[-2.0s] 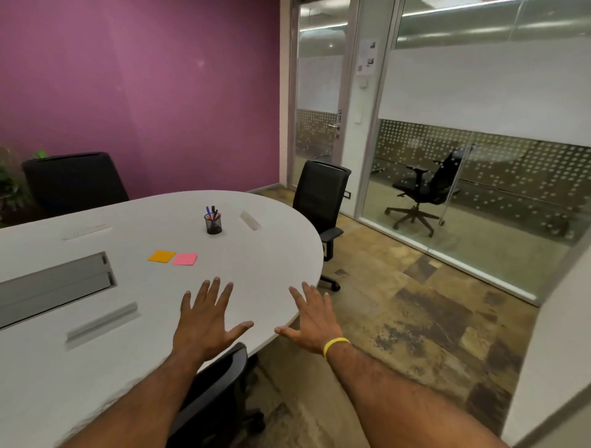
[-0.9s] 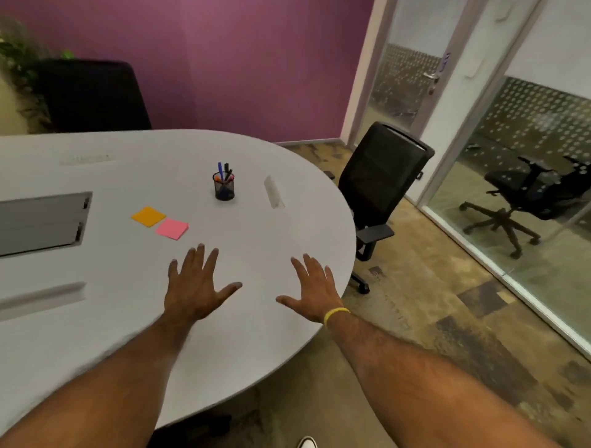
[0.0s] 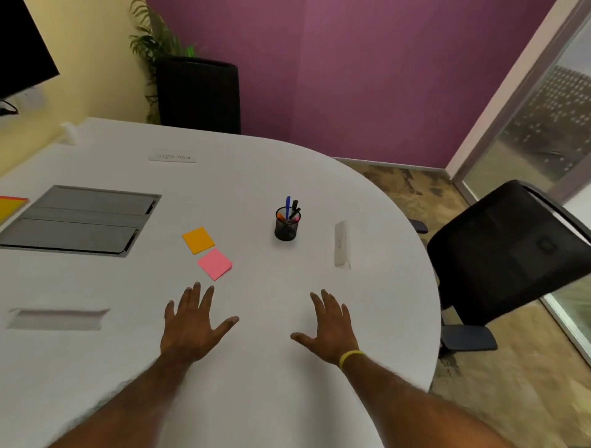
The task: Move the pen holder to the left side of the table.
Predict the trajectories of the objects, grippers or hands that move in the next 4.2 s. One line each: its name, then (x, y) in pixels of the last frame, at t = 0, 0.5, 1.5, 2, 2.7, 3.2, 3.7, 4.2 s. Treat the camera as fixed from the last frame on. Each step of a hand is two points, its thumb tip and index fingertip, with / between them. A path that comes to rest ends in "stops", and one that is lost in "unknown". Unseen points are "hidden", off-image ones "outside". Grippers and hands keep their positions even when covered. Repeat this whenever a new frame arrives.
black mesh pen holder with pens: (287, 224) (287, 224) (279, 236) (242, 302) (21, 412) outside outside outside
left hand: (234, 312)/(209, 285) (250, 289)/(222, 274) (235, 305)/(198, 290) (139, 392)/(83, 357) outside outside outside outside
right hand: (293, 329)/(315, 288) (289, 274)/(310, 249) (271, 239)/(286, 223) (221, 324)/(244, 290) outside outside outside outside

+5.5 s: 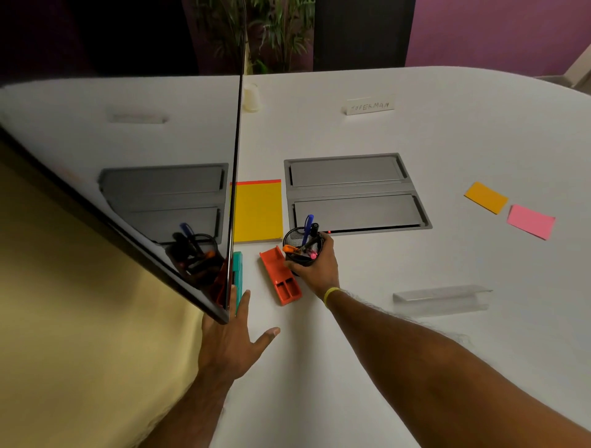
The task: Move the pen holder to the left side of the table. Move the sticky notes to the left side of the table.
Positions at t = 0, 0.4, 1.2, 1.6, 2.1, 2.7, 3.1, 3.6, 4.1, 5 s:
red-orange plastic stapler: (280, 275) (280, 275) (267, 276) (270, 281) stops
pink sticky note pad: (531, 222) (531, 222) (531, 222) (531, 222) (531, 222) (531, 222) (531, 222) (531, 222) (531, 222) (518, 233)
left hand: (276, 327)/(244, 286) (278, 339)/(243, 298) (268, 357)/(230, 313) (327, 401)/(284, 328) outside/(533, 407) outside outside outside outside/(570, 259) (539, 231)/(527, 235)
right hand: (285, 264)/(315, 237) (289, 295)/(307, 282) (262, 298)/(287, 284) (344, 350)/(363, 315) outside outside outside outside (565, 238)/(562, 215) (551, 234)/(548, 239)

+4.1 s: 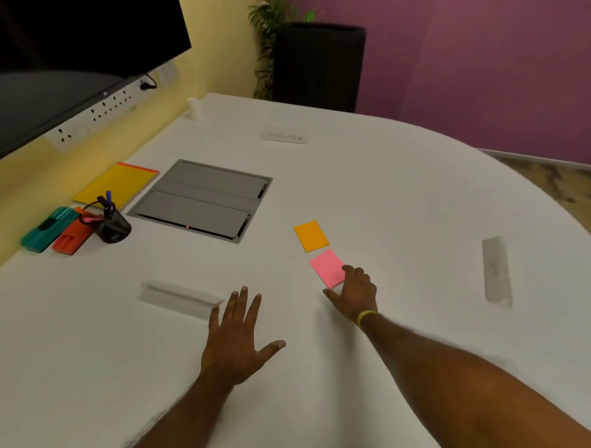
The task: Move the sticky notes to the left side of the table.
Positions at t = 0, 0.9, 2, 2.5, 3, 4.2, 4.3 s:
pink sticky note pad: (329, 268) (300, 271) (273, 328) (276, 319) (263, 310) outside outside
orange sticky note pad: (311, 236) (311, 236) (311, 236) (304, 232) (308, 251) outside outside
left hand: (282, 335)/(255, 289) (294, 269)/(295, 273) (265, 327)/(272, 330) (267, 317)/(274, 319) (255, 314)/(259, 310) outside outside
right hand: (325, 288)/(345, 268) (301, 275)/(303, 281) (321, 256)/(327, 254) (306, 245)/(325, 235) (307, 268)/(310, 263) outside outside

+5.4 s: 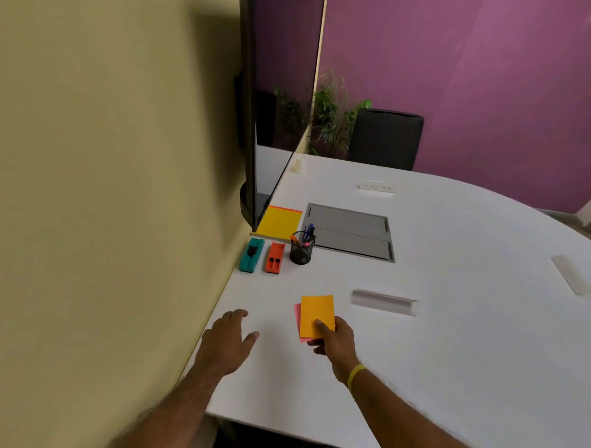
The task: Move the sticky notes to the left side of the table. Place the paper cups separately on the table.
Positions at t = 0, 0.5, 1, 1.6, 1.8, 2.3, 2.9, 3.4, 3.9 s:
pink sticky note pad: (298, 321) hidden hidden (288, 217) (288, 223) (288, 223) (288, 223) hidden hidden
orange sticky note pad: (317, 316) (275, 257) (275, 229) (277, 218) (278, 219) (278, 219) (278, 219) hidden hidden
left hand: (257, 326)/(246, 306) (264, 292)/(254, 273) (268, 281)/(257, 264) (270, 268)/(260, 253) (270, 269)/(262, 249) (306, 283)/(295, 248) (463, 367)/(455, 296) outside unknown
right hand: (318, 318)/(319, 318) (279, 260)/(281, 257) (277, 229)/(279, 229) (283, 218)/(294, 207) (295, 215)/(306, 200) (335, 259)/(357, 231) (520, 396)/(582, 356) outside unknown

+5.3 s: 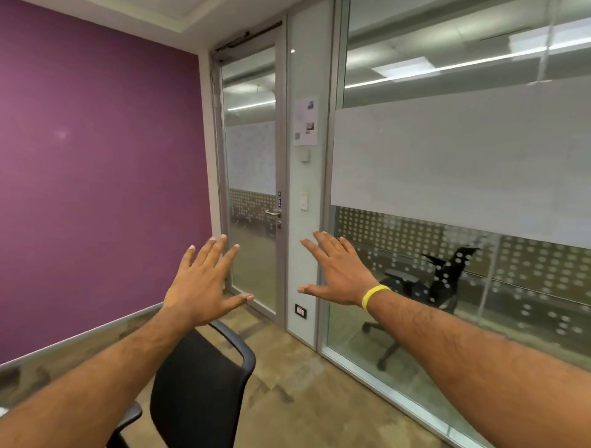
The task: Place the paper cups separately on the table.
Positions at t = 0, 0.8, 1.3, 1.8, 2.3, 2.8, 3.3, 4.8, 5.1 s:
left hand: (253, 292)/(234, 241) (219, 225)/(201, 207) (163, 221)/(141, 208) (87, 215)/(58, 203) outside outside outside unknown
right hand: (298, 286)/(304, 236) (247, 215)/(243, 194) (188, 210)/(181, 192) (108, 204)/(98, 187) (19, 198)/(3, 182) outside outside unknown

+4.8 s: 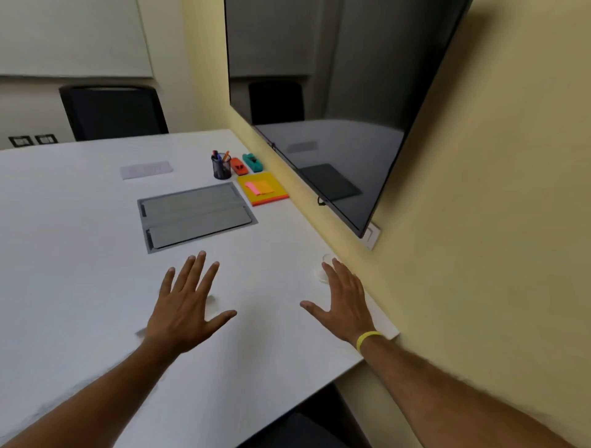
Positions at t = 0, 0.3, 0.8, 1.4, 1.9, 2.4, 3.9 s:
stack of white paper cups: (327, 267) (327, 267) (327, 267) (313, 261) (190, 300) outside outside
left hand: (234, 307)/(214, 261) (250, 318)/(229, 283) (245, 315)/(225, 283) (248, 298)/(226, 269) (165, 324)/(142, 288) outside outside
right hand: (303, 301)/(325, 262) (308, 300)/(326, 272) (314, 270)/(327, 248) (314, 252)/(320, 251) (182, 292)/(190, 279) outside outside/(26, 391)

